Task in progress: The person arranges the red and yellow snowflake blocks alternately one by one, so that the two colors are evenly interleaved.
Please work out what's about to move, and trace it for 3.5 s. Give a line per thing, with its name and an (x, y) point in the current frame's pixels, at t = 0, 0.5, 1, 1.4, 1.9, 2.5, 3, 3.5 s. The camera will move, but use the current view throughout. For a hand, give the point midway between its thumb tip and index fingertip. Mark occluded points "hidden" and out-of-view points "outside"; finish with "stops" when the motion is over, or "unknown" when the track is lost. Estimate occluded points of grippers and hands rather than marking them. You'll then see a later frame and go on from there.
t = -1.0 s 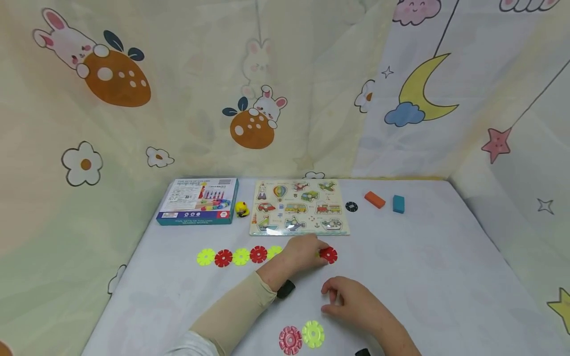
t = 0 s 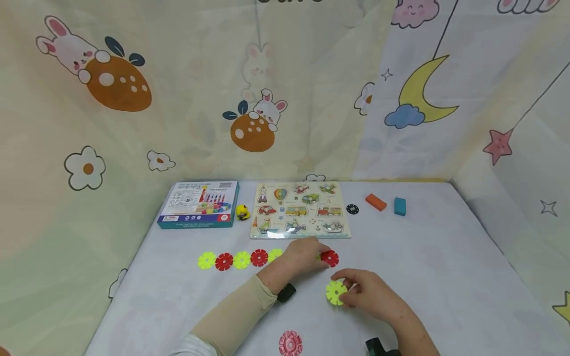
yellow snowflake block: (336, 292) (351, 255) stops
red snowflake block: (290, 344) (290, 344) (290, 344) (290, 344) (290, 344) (304, 335) (361, 258) (366, 252)
left hand: (333, 262) (332, 261) (337, 258) (351, 259) stops
right hand: (337, 292) (354, 254) (356, 260) (346, 274) (292, 342) (304, 337) (361, 259) (369, 255)

